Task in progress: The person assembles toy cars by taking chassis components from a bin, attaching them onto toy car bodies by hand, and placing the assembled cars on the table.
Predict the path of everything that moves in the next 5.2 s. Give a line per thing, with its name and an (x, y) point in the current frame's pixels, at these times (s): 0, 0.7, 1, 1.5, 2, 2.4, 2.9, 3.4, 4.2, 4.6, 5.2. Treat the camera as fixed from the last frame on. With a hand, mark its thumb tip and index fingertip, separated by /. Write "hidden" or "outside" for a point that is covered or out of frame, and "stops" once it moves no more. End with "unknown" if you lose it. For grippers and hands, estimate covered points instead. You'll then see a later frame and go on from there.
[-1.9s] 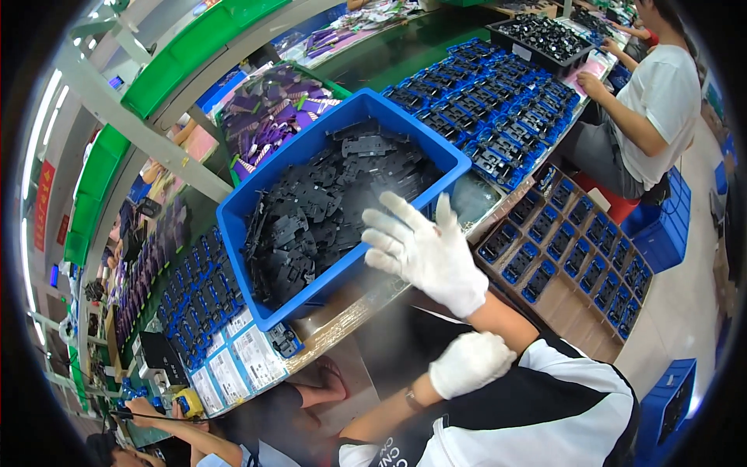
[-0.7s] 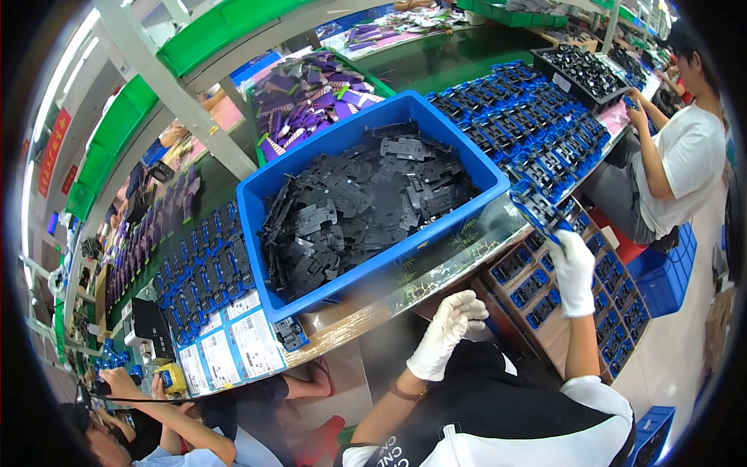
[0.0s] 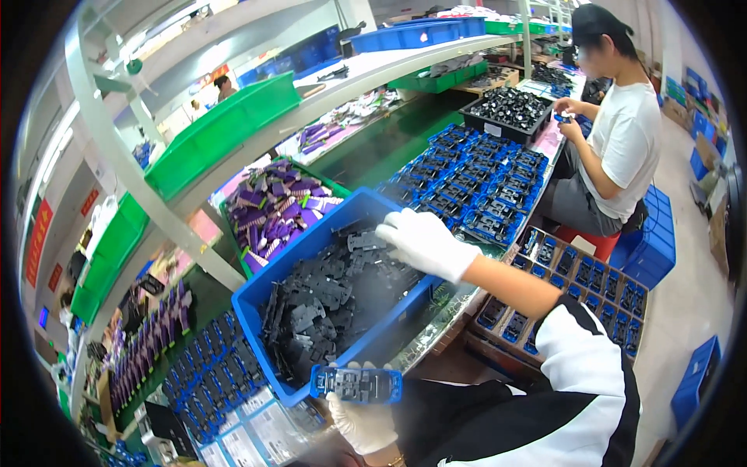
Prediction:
blue toy car body: (356, 384) (343, 375) (338, 377) (344, 381) (340, 380) (336, 378) (332, 372) (328, 373) (362, 352) (349, 360) (353, 368)
black chassis plate: hidden (368, 282) (361, 337) (352, 348) (361, 341) (343, 377) (338, 371) (347, 366) (365, 357) (354, 365) (355, 368)
left hand: (330, 394)/(335, 366) (316, 388)/(320, 347) (309, 392)/(314, 351) (311, 394)/(324, 355) (307, 395)/(315, 363) (307, 399)/(319, 362) (336, 372)/(319, 359) (340, 374)/(329, 362) (348, 358)/(332, 348) (339, 368)/(326, 354) (330, 372)/(324, 355)
right hand: (400, 248)/(398, 241) (393, 292)/(387, 282) (385, 338)/(374, 327) (372, 360)/(348, 335) (377, 362)/(355, 325) (364, 395)/(341, 368) (359, 385)/(331, 367) (352, 379)/(331, 361) (394, 365)/(378, 338) (389, 361)/(370, 344) (393, 348)/(372, 351)

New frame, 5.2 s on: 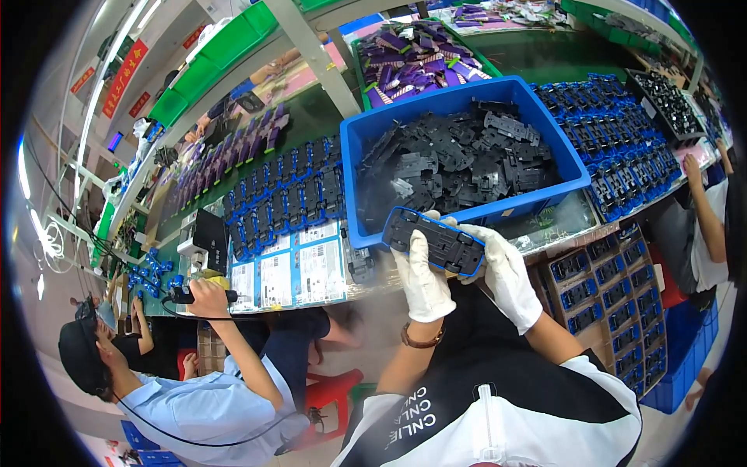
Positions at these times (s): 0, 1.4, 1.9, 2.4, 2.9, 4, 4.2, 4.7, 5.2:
blue toy car body: (434, 242) (324, 256) (334, 255) stops
black chassis plate: (434, 243) (325, 255) (335, 254) stops
blue toy car body: hidden (600, 198) (606, 187) (429, 253) (435, 247) (433, 246) (430, 247) (428, 254) (419, 259)
black chassis plate: hidden hidden hidden hidden hidden (431, 244) (430, 246) (428, 256) (419, 262)
left hand: (414, 233)/(414, 215) (317, 245)/(307, 239) (314, 274)/(307, 258) (398, 248)/(421, 229) (386, 249)/(414, 220) (369, 259)/(411, 221) (380, 259)/(412, 225) (409, 249)/(398, 227) (403, 260)/(399, 240)
right hand: (490, 239)/(463, 233) (606, 225)/(616, 219) (618, 220)/(623, 214) (511, 214)/(505, 198) (516, 136)/(512, 119) (462, 268)/(435, 239) (453, 273)/(430, 240) (456, 270)/(452, 234) (443, 281)/(441, 247)

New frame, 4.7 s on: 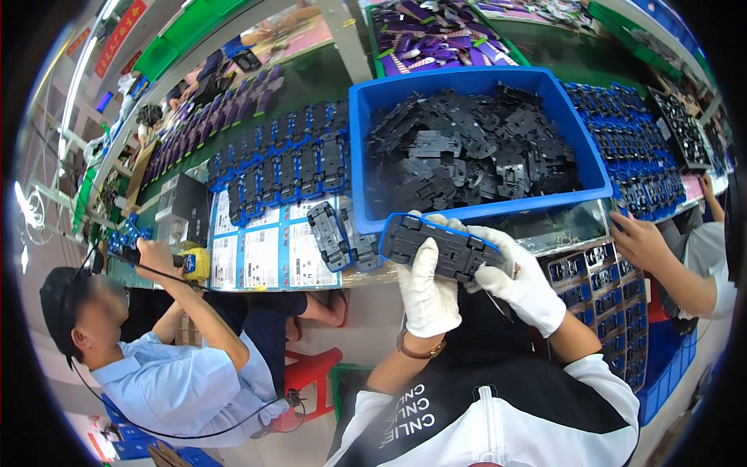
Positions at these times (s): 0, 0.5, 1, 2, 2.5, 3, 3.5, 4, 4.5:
blue toy car body: (441, 246) (429, 251) (283, 238) (310, 239) stops
black chassis plate: (441, 249) (429, 254) (283, 236) (310, 238) stops
blue toy car body: hidden hidden hidden (573, 189) (444, 244) (448, 247) (457, 240) (453, 242) (444, 240)
black chassis plate: hidden hidden hidden hidden hidden (560, 110) (463, 237) (453, 242) (444, 242)
left hand: (429, 244)/(415, 214) (419, 254)/(414, 229) (278, 239)/(263, 234) (452, 254)/(463, 212) (404, 235)/(433, 214) (405, 239)/(436, 214) (396, 251)/(435, 210) (402, 251)/(434, 212) (439, 235)/(423, 208)
right hand: (480, 273)/(474, 229) (462, 283)/(459, 242) (572, 246)/(575, 230) (591, 246)/(598, 233) (558, 166)/(557, 142) (576, 127)/(580, 116) (475, 270)/(492, 220) (463, 272)/(482, 226) (481, 272)/(499, 220)

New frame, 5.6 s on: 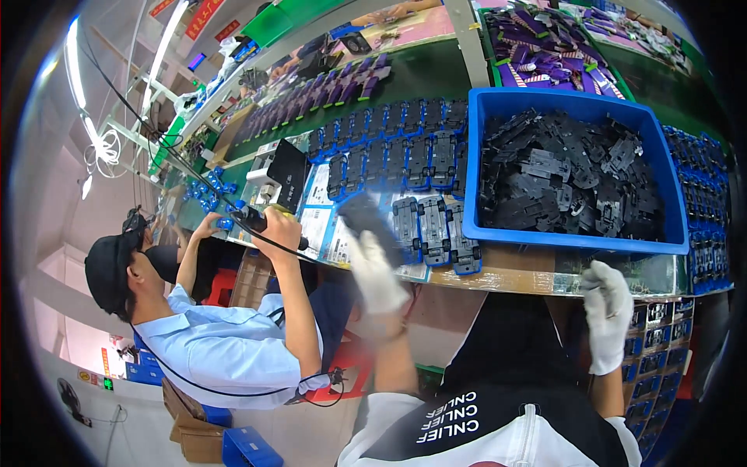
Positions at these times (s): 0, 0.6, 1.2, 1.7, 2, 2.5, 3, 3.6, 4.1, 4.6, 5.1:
blue toy car body: hidden hidden (672, 262) (688, 274) (680, 267) (559, 272) (547, 273) (542, 272) (550, 276) (554, 275) (542, 272)
black chassis plate: hidden hidden hidden hidden hidden hidden hidden (640, 218) (647, 217) (554, 274) (542, 275)
left hand: (367, 232)/(358, 219) (353, 226)/(342, 217) (475, 253)/(484, 240) (538, 286)/(542, 279) (599, 314)/(608, 267) (534, 263)/(548, 238) (522, 263)/(543, 233) (521, 265)/(535, 235) (522, 264)/(545, 239) (512, 280)/(544, 245) (534, 270)/(530, 238)
right hand: (592, 291)/(594, 268) (672, 283)/(673, 280) (672, 282)/(681, 275) (684, 306)/(689, 305) (677, 314)/(683, 309) (638, 211)/(628, 189) (636, 207)/(629, 195) (655, 231)/(652, 207) (656, 238)/(652, 210) (554, 304)/(567, 267) (578, 312)/(580, 266)

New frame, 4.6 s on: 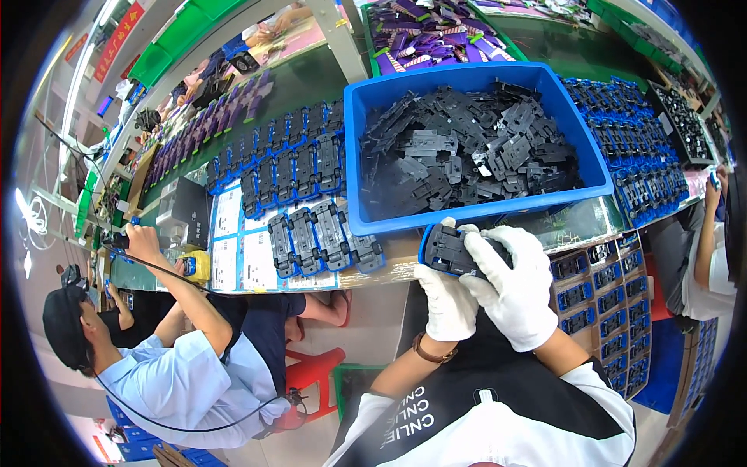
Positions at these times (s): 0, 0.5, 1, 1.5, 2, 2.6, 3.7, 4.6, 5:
blue toy car body: (462, 252) (449, 253) (445, 261) (423, 265) (413, 271) (409, 272) (430, 277) (430, 287) (451, 307)
black chassis plate: (462, 251) (449, 255) (444, 263) (421, 267) (412, 273) (408, 276) (427, 284) (427, 296) (449, 310)
left hand: (416, 268)/(446, 225) (437, 253)/(428, 221) (441, 264)/(426, 232) (425, 267)/(413, 237) (415, 270)/(411, 244) (406, 271)/(405, 249) (433, 281)/(417, 254) (430, 289)/(420, 272) (421, 309)/(433, 283)
right hand: (473, 281)/(474, 241) (497, 284)/(491, 237) (488, 270)/(478, 243) (472, 283)/(462, 255) (456, 285)/(449, 265) (463, 298)/(451, 265) (466, 296)/(466, 271) (460, 312)/(459, 280) (475, 320)/(472, 292)

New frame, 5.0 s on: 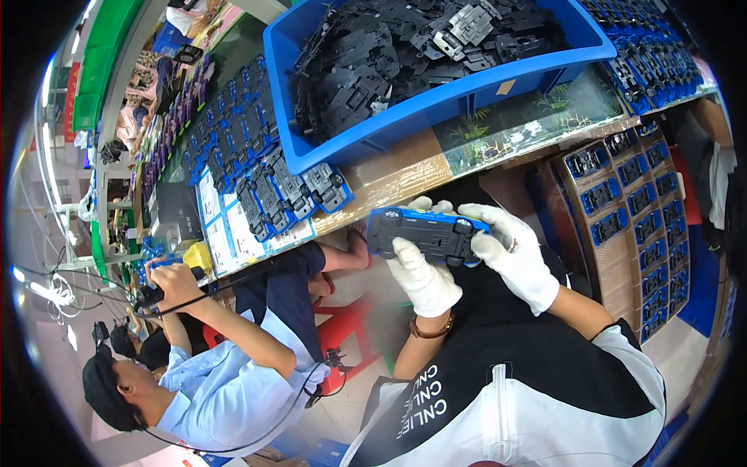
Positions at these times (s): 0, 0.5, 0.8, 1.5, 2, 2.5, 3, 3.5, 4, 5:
blue toy car body: (428, 233) (444, 242) (446, 253) (450, 267) (449, 260) (383, 261) (225, 206) (219, 198) (212, 187) (212, 187)
black chassis plate: (427, 238) (444, 245) (445, 255) (449, 276) (447, 266) (383, 262) (224, 205) (219, 197) (212, 185) (212, 185)
blue toy car body: hidden hidden hidden hidden hidden hidden hidden (630, 85) (631, 95) (461, 229)
left hand: (395, 242)/(411, 206) (417, 254)/(419, 224) (434, 267)/(421, 238) (398, 288)/(399, 256) (412, 277)/(423, 246) (358, 279)/(357, 259) (210, 214)/(206, 213) (200, 188)/(199, 189) (317, 219)/(304, 192) (422, 236)/(441, 188)
right hand: (471, 244)/(465, 207) (474, 277)/(473, 232) (471, 284)/(474, 238) (465, 300)/(470, 253) (466, 289)/(469, 251) (470, 274)/(467, 234) (510, 236)/(504, 224) (595, 191)/(598, 176) (636, 135)/(640, 132) (447, 14)/(489, 24)

